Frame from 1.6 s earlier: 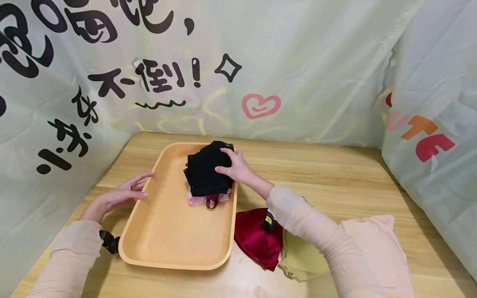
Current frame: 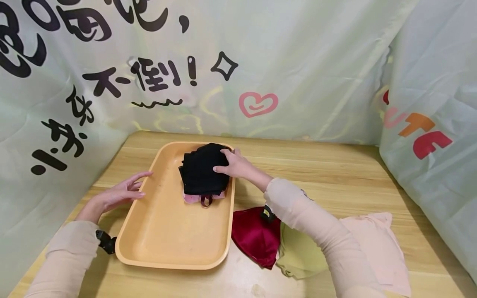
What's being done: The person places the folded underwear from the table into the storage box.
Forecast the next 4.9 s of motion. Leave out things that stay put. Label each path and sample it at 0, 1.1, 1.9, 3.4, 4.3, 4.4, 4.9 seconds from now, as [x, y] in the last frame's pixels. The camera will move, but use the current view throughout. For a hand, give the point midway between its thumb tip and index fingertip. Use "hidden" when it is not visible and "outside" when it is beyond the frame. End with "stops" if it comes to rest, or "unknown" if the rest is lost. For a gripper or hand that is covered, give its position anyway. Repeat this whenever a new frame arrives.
right hand: [221, 159] [236, 177] [246, 188] [257, 213] [263, 225] stops

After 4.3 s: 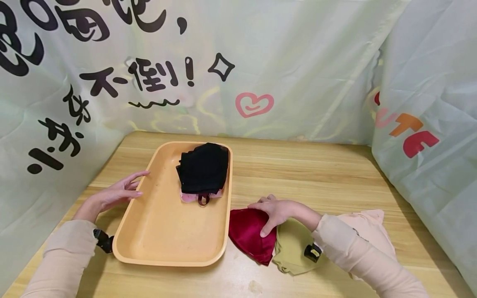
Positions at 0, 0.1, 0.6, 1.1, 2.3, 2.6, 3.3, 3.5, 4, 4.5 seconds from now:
red satin bra: [253, 234] [253, 233] [252, 233] [253, 231] [259, 214] [262, 210] [259, 184] [256, 177] [242, 177] [228, 182]
right hand: [259, 223] [259, 222] [260, 219] [259, 216] [263, 197] [267, 194] [273, 177] [272, 173] [259, 172] [245, 180]

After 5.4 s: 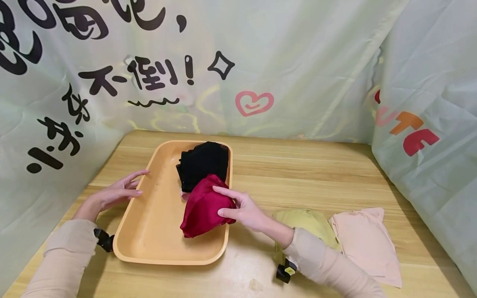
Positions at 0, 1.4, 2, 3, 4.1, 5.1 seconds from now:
red satin bra: [207, 207] [201, 225] [198, 226] [192, 227] stops
right hand: [218, 200] [204, 220] [205, 217] [209, 211] [235, 201] [263, 198]

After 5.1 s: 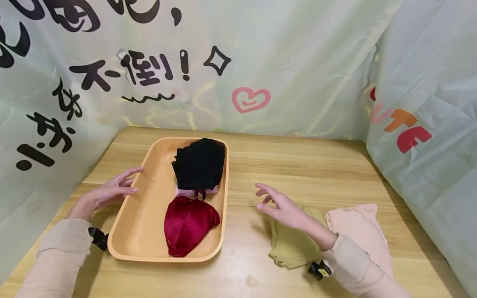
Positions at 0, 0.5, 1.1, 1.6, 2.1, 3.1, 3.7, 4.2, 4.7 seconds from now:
yellow-green folded bra: [297, 240] [297, 240] [297, 240] [297, 240] [297, 240] [298, 234] [292, 227] [290, 224] [282, 214]
right hand: [260, 196] [272, 197] [282, 200] [286, 214] [293, 219] [293, 216] [292, 205] [291, 203] [294, 192]

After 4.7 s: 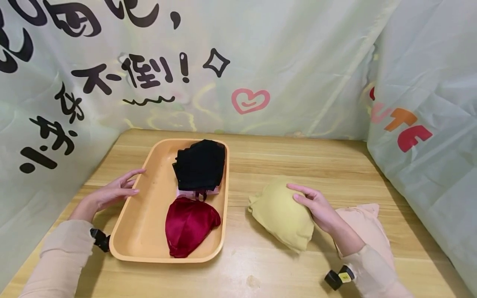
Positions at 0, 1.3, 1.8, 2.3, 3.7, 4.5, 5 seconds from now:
yellow-green folded bra: [282, 214] [265, 193] [261, 187] [254, 184] [222, 191] [202, 200] [189, 209]
right hand: [294, 192] [285, 179] [281, 175] [274, 173] [244, 182] [223, 191] [209, 199]

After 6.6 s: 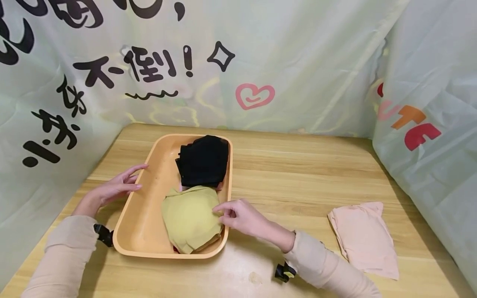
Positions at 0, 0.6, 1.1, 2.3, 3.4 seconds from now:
right hand: [219, 217] [233, 209] [251, 206] [277, 205] [310, 204]

